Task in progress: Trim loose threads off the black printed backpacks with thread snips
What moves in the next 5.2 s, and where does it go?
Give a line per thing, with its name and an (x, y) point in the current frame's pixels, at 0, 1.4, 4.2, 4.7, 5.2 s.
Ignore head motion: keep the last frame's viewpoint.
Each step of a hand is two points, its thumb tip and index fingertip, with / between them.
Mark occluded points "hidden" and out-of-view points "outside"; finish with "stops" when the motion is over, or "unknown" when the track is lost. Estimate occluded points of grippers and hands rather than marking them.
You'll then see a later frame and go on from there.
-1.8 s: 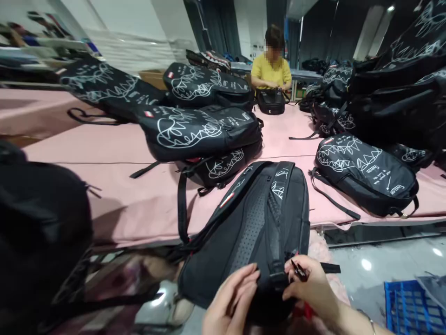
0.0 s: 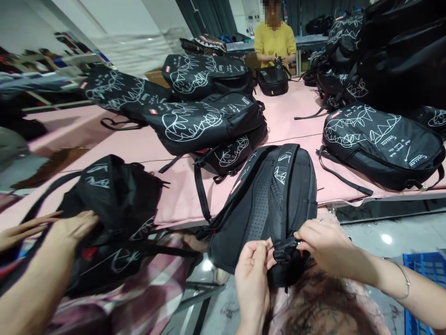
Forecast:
black printed backpack: (267, 212) (266, 211) (295, 155) (295, 155) (265, 215)
thread snips with red ribbon: (301, 242) (297, 260) hidden hidden (328, 238)
left hand: (267, 243)/(267, 251) (276, 223)/(271, 236) unknown
right hand: (300, 242)/(301, 244) (299, 262)/(292, 257) unknown

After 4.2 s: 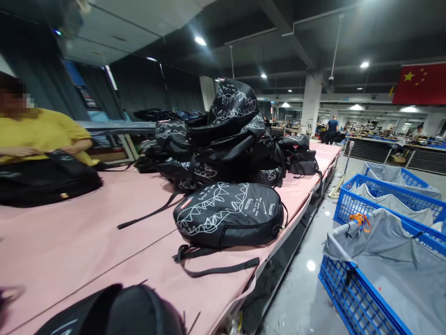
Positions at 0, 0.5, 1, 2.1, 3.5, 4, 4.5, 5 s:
black printed backpack: (118, 318) (118, 318) outside outside outside outside outside outside

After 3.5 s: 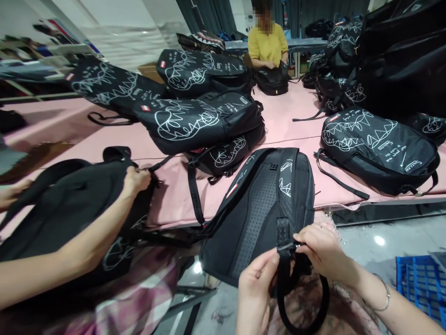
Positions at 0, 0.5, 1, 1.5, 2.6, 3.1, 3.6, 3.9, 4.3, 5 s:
thread snips with red ribbon: (300, 244) (319, 231) (309, 238) (306, 236) (308, 211) (305, 210) (307, 224) (310, 259) (301, 281) (300, 286)
left hand: (280, 256)/(281, 249) (265, 258)/(267, 261) (289, 232)/(285, 221) (275, 228)/(276, 233) (283, 225)/(284, 237) (270, 208)/(272, 204) (285, 217)/(281, 207) (282, 218)/(280, 213) (291, 228)/(274, 209) (274, 217)/(283, 211)
right hand: (299, 247)/(294, 244) (312, 234)/(308, 227) (297, 245)/(295, 242) (296, 244)/(294, 241) (306, 212)/(304, 210) (295, 210)/(301, 214) (296, 224)/(298, 228) (296, 266)/(300, 263) (291, 292)/(282, 284) (296, 293)/(281, 271)

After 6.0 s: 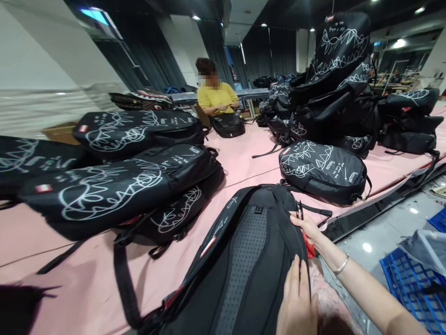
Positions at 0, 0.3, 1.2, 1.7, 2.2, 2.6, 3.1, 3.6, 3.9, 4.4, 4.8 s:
black printed backpack: (240, 274) (246, 273) (243, 278) (242, 285) (239, 285) (239, 287) (240, 288) (240, 288) stops
thread snips with red ribbon: (300, 221) (304, 212) (302, 225) (304, 248) (297, 255) (298, 255) (298, 253) (295, 254) (297, 254) (299, 253) (301, 259)
left hand: (310, 295)/(305, 263) (313, 311)/(310, 278) (306, 268)/(286, 251) (297, 272)/(284, 255) (284, 272)/(282, 270) (274, 269)/(275, 273) (278, 279)/(277, 270) (283, 269)/(284, 279) (279, 276)/(277, 274) (298, 277)/(278, 263) (299, 275)/(279, 261)

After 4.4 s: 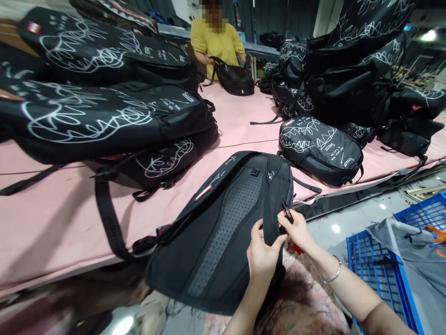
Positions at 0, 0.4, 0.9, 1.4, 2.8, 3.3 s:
thread snips with red ribbon: (288, 215) (287, 221) (290, 216) (294, 225) stops
left hand: (283, 234)/(265, 221) (283, 234)/(266, 221) (285, 233)/(266, 221) (286, 234)/(270, 219) (286, 236)/(270, 220) (274, 232)/(275, 230)
right hand: (278, 217)/(280, 223) (279, 226)/(283, 225) (281, 223)/(284, 224) (285, 227)/(290, 227) (283, 229)/(286, 231) (280, 228)/(282, 229)

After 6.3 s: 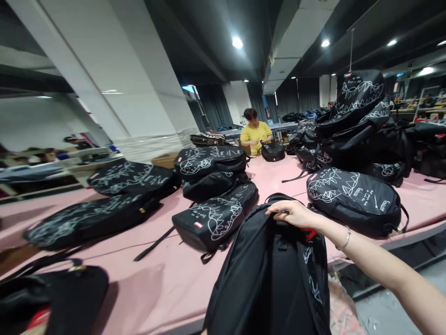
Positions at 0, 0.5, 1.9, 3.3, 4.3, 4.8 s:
black printed backpack: (272, 279) (273, 291) (279, 294) (278, 296) (272, 295) (275, 298)
thread snips with red ribbon: (286, 213) (273, 227) (274, 245) (275, 249) (281, 260) (287, 262)
right hand: (273, 218)/(266, 216) (256, 225)/(261, 227) (274, 247)/(269, 245) (265, 255)/(276, 260) (269, 272)/(275, 270) (273, 271)/(279, 270)

